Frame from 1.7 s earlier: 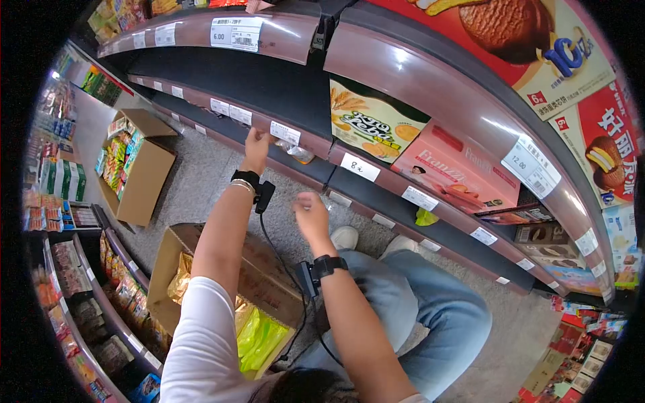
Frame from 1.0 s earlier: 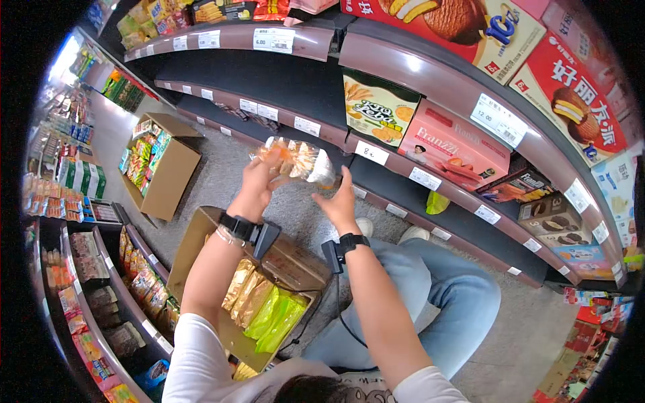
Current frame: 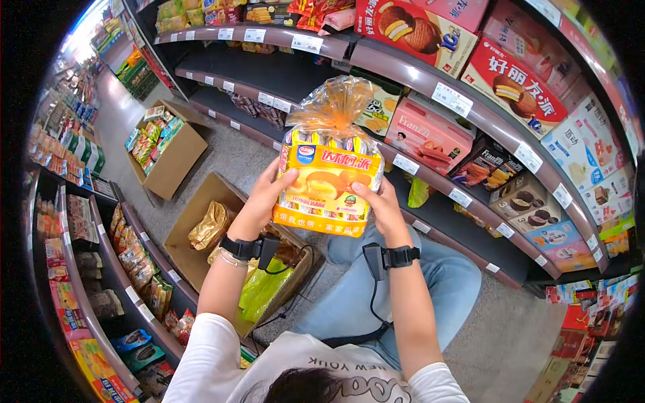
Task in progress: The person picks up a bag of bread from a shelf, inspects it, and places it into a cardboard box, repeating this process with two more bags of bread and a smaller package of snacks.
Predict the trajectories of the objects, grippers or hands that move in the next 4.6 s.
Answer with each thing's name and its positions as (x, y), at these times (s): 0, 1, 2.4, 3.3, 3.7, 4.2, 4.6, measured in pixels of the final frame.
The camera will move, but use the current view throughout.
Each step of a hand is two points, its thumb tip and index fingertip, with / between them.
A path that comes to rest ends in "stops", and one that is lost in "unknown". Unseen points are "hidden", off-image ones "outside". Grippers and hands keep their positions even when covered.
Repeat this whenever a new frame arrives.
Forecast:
orange bag of egg-yolk cakes: (328, 173) (297, 192) (203, 210) (227, 205) (230, 207) (228, 205) (236, 209)
left hand: (296, 171)/(296, 155) (266, 204)/(272, 183) (210, 214)/(192, 213) (242, 218)/(229, 214) (246, 220)/(234, 219) (244, 221)/(228, 218) (241, 214)/(218, 204)
right hand: (354, 185)/(357, 171) (338, 197)/(349, 170) (226, 233)/(210, 197) (248, 218)/(246, 208) (252, 214)/(247, 208) (253, 217)/(251, 212) (269, 213)/(268, 208)

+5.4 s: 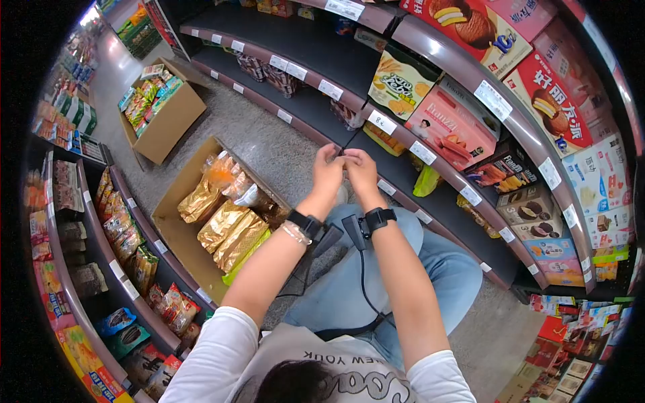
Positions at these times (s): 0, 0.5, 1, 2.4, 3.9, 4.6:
brown and white bag of chocolate cakes: (348, 116) hidden hidden (331, 126) (409, 232) (343, 220)
left hand: (340, 158)/(330, 145) (334, 121)/(331, 117) (340, 96)/(339, 89) (313, 116)/(314, 108) (364, 260)/(362, 214) (300, 226)/(290, 189)
right hand: (344, 158)/(344, 152) (357, 132)/(364, 130) (358, 128)/(367, 123) (339, 139)/(350, 120) (455, 264)/(464, 229) (362, 268)/(381, 228)

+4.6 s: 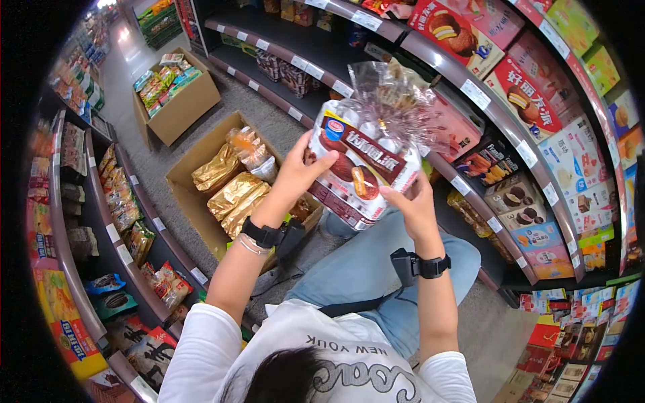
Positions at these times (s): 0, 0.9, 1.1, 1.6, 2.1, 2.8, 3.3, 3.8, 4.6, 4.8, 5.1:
brown and white bag of chocolate cakes: (365, 161) (277, 164) (275, 160) (291, 169) (290, 172) (289, 174) (288, 175) (286, 177) (281, 180) (286, 184) (285, 184)
left hand: (335, 154)/(326, 133) (260, 171)/(251, 154) (256, 166)/(248, 149) (273, 174)/(262, 153) (273, 175)/(264, 154) (272, 176)/(268, 153) (270, 161)/(270, 149) (273, 172)/(273, 156) (273, 169)/(271, 160) (279, 173)/(275, 164) (278, 180)/(276, 169)
right hand: (383, 189)/(396, 164) (291, 199)/(310, 165) (288, 197)/(306, 162) (300, 208)/(313, 172) (299, 209)/(320, 173) (293, 214)/(320, 174) (293, 192)/(307, 162) (295, 193)/(301, 173) (298, 196)/(295, 179) (301, 197)/(300, 183) (300, 203)/(302, 191)

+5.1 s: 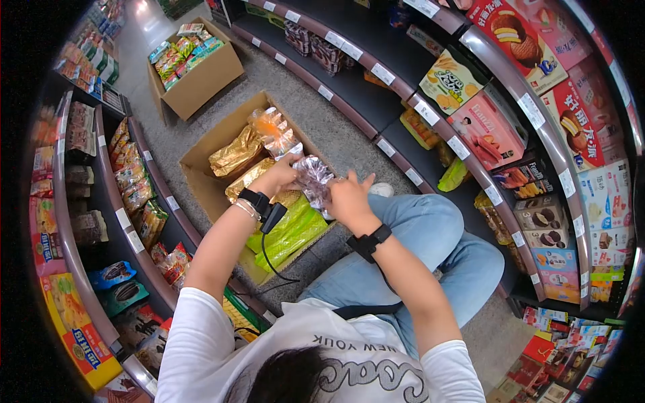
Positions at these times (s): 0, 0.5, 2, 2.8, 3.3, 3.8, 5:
orange bag of egg-yolk cakes: (275, 133) (275, 133) (275, 133) (285, 133) (330, 114) (348, 108) (369, 112)
brown and white bag of chocolate cakes: (314, 181) (314, 178) (323, 191) (328, 183) (373, 164) (391, 156) (408, 158)
open cardboard box with gold and green bags: (260, 186) (260, 186) (268, 189) (273, 186) (312, 168) (330, 160) (348, 160)
left hand: (306, 174)/(305, 161) (303, 176)/(298, 165) (209, 206)/(199, 199) (229, 224)/(230, 219) (266, 204)/(268, 200) (290, 197)/(291, 194) (308, 196)/(306, 191)
right hand: (330, 204)/(333, 191) (326, 202)/(316, 191) (354, 204)/(359, 189) (358, 193)/(356, 191) (401, 172)/(398, 171) (417, 173)/(418, 163) (428, 177)/(429, 171)

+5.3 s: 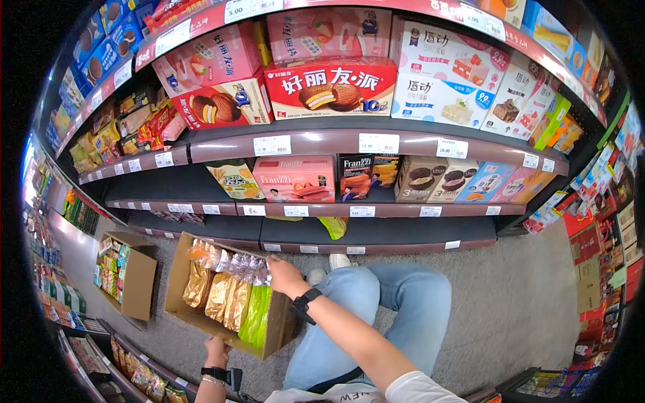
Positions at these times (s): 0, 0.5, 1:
orange bag of egg-yolk cakes: (209, 255) (201, 256) (195, 255)
open cardboard box with gold and green bags: (230, 293) (224, 293) (215, 292)
left hand: (225, 333)/(223, 330) (223, 336)/(223, 334) (212, 323)/(215, 319)
right hand: (275, 277)/(270, 258) (269, 277)/(269, 265) (260, 270)/(265, 262)

